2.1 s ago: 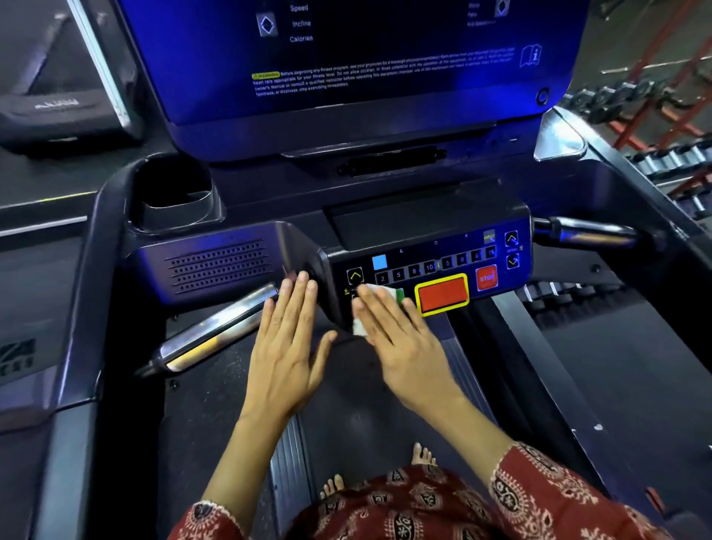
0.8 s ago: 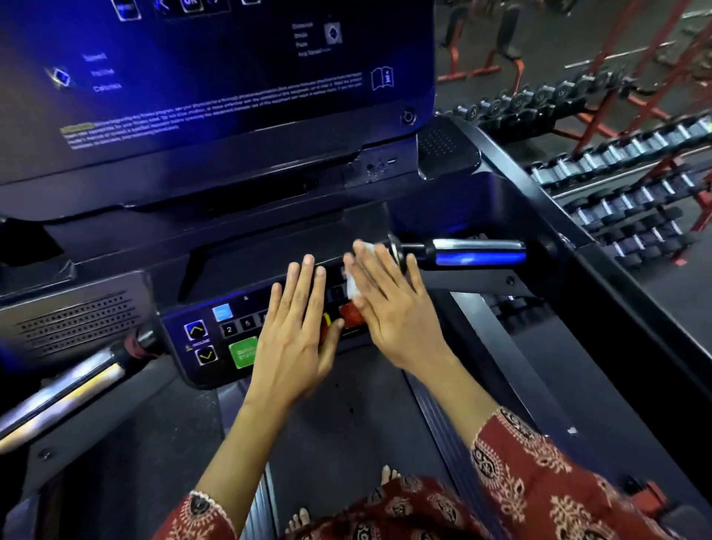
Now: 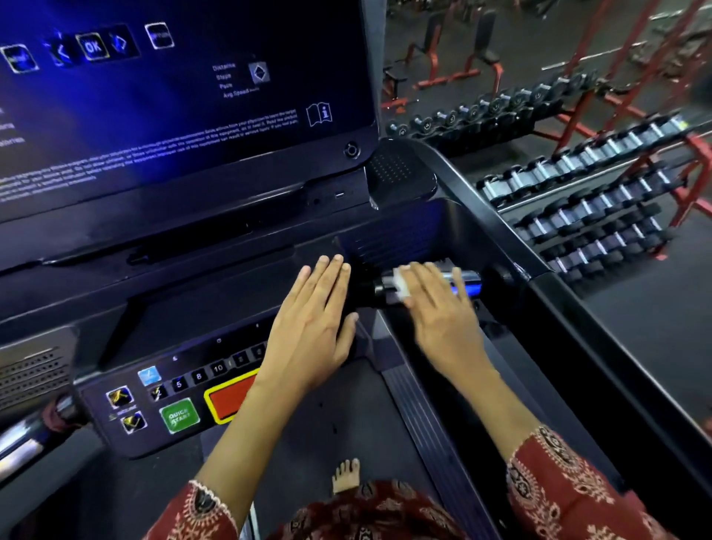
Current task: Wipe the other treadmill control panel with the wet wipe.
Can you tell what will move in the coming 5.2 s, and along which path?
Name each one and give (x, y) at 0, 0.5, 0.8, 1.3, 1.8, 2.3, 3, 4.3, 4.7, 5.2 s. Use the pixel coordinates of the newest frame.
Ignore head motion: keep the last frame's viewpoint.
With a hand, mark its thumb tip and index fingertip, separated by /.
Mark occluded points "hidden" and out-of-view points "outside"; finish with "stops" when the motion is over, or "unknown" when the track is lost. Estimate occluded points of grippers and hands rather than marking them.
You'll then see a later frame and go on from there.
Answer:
white wet wipe: (408, 282) (408, 289) (415, 290) (492, 292) (490, 312) (454, 275) (450, 283) (553, 293) (495, 236) (562, 309)
left hand: (350, 307)/(335, 264) (361, 314)/(352, 278) (385, 304)/(374, 274) (419, 315)/(413, 276) (435, 295)/(417, 272) (431, 299)/(417, 270) (410, 297)/(397, 272) (439, 312)/(442, 282) (484, 248)/(488, 208) (523, 297)/(526, 272)
right hand: (410, 294)/(408, 266) (422, 302)/(418, 268) (416, 294)/(412, 267) (505, 302)/(494, 279) (515, 325)/(499, 293) (454, 299)/(449, 276) (456, 296)/(451, 267) (547, 332)/(553, 282) (497, 251)/(501, 223) (561, 321)/(585, 306)

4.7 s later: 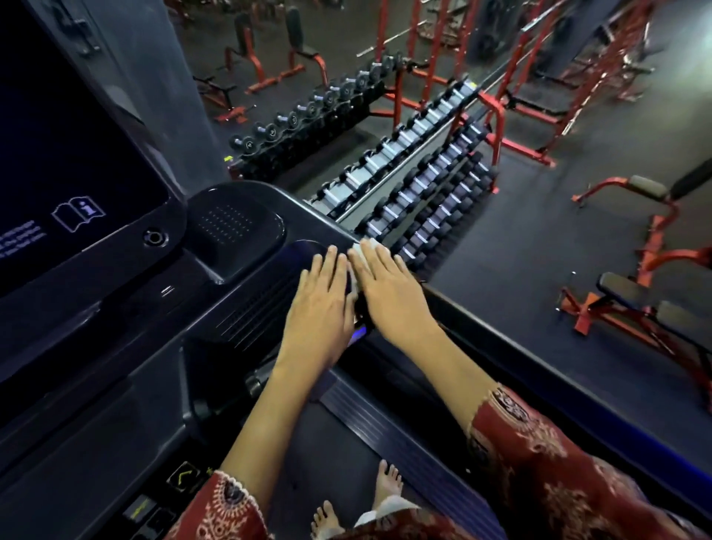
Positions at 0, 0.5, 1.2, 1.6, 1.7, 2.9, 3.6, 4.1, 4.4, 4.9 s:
white wet wipe: (360, 263) (442, 314) (527, 362) (689, 459) (671, 455) outside outside outside outside outside
left hand: (354, 285)/(342, 242) (406, 317)/(401, 286) (482, 385)/(482, 344) (569, 446)/(562, 394) (604, 466)/(594, 410) (697, 515)/(703, 469) (667, 530)/(697, 485) (679, 519)/outside (658, 507)/(674, 485) (648, 508)/(665, 489)
right hand: (368, 279)/(362, 247) (445, 329)/(458, 302) (537, 395)/(553, 365) (657, 458)/(658, 445) (658, 474)/(666, 444) outside outside outside outside outside

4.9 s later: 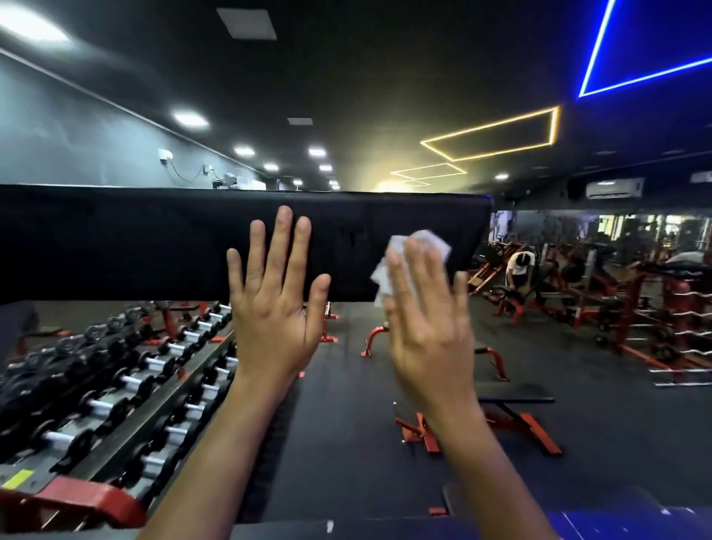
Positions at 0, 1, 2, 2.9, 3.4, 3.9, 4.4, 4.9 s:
white wet wipe: (409, 263) (404, 226) (414, 226) (313, 212) (224, 208) (288, 266) (418, 270) (357, 247)
left hand: (318, 268)/(293, 217) (272, 281)/(243, 221) (272, 283)/(242, 224) (172, 279)/(132, 223) (111, 281)/(50, 228) (163, 302)/(109, 250) (261, 296)/(227, 243) (251, 287)/(224, 234)
right hand: (394, 291)/(403, 244) (384, 255)/(404, 205) (387, 252)/(411, 203) (275, 241)/(285, 187) (222, 247)/(208, 182) (300, 301)/(260, 253) (407, 293)/(415, 250) (346, 268)/(358, 217)

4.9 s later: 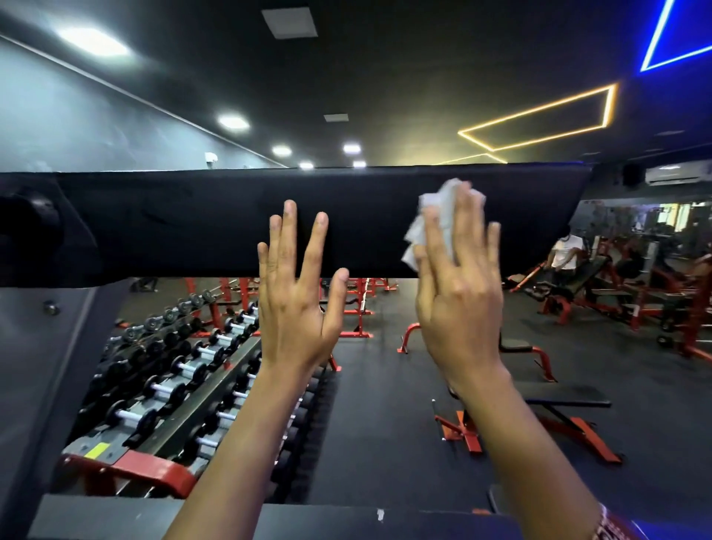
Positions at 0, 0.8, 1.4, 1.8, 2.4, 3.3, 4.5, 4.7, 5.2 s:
white wet wipe: (442, 220) (186, 218) (155, 229) (105, 239) (142, 239) (93, 197) outside outside outside
left hand: (334, 262)/(309, 211) (171, 268)/(129, 218) (92, 272)/(52, 222) (95, 273)/(47, 224) (123, 270)/(80, 224) (42, 216)/(35, 163) outside outside outside
right hand: (428, 243)/(444, 189) (210, 270)/(185, 210) (184, 258)/(143, 199) (114, 264)/(98, 214) (199, 265)/(141, 223) (138, 228)/(94, 172) outside outside outside

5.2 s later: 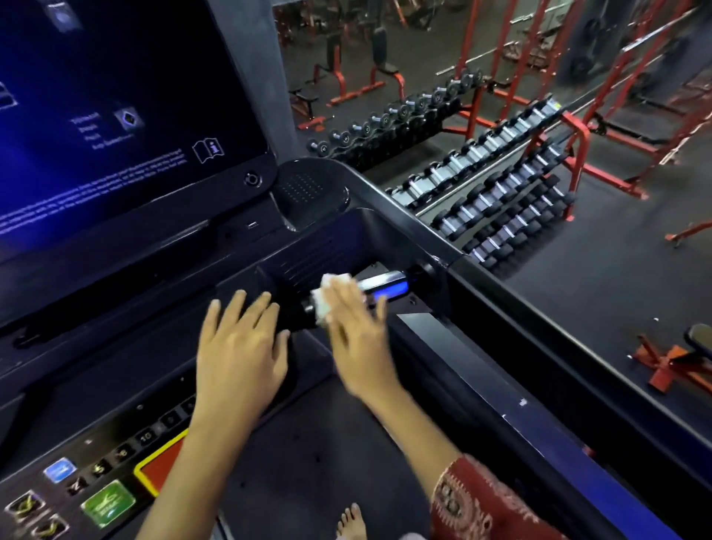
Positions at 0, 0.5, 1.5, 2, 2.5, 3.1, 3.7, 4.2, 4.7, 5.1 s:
white wet wipe: (333, 296) (332, 299) (247, 293) (238, 299) (220, 321) (109, 378) (57, 449) (76, 392) (186, 330) (121, 458)
left hand: (280, 332)/(267, 309) (272, 336)/(250, 303) (221, 318)/(190, 320) (215, 319)/(196, 341) (212, 320)/(191, 330) (55, 419)/(63, 408) outside outside/(3, 391) outside/(51, 391) (11, 536)/outside
right hand: (344, 308)/(343, 277) (339, 309)/(328, 286) (250, 291)/(232, 271) (234, 302)/(217, 288) (222, 315)/(203, 306) (104, 386)/(103, 364) (42, 449)/(13, 430) (78, 386)/(65, 372) (167, 337)/(199, 313) (137, 484)/(103, 444)

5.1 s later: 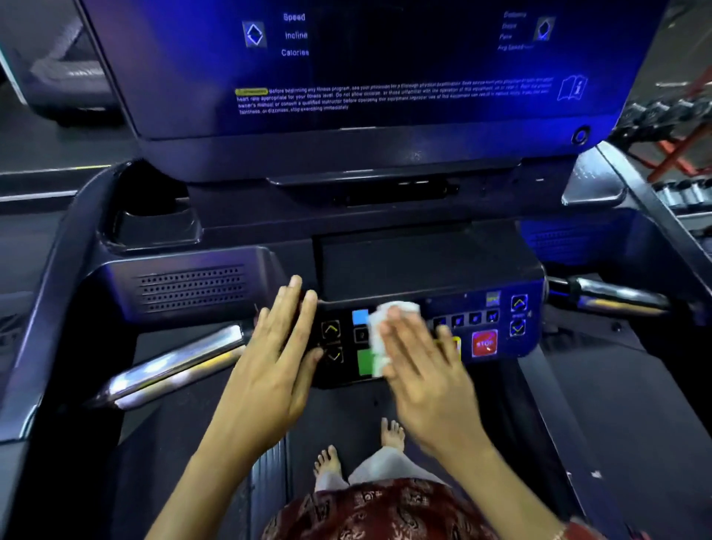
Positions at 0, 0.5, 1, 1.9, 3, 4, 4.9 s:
white wet wipe: (390, 332) (367, 348) (487, 332) (505, 323) (296, 254) outside outside
left hand: (317, 345)/(310, 285) (320, 382)/(299, 324) (402, 382)/(380, 325) (420, 364)/(388, 313) (286, 285)/(277, 238) outside outside
right hand: (390, 358)/(387, 313) (391, 376)/(373, 334) (483, 358)/(487, 316) (488, 352)/(498, 312) (292, 256)/(277, 246) outside outside

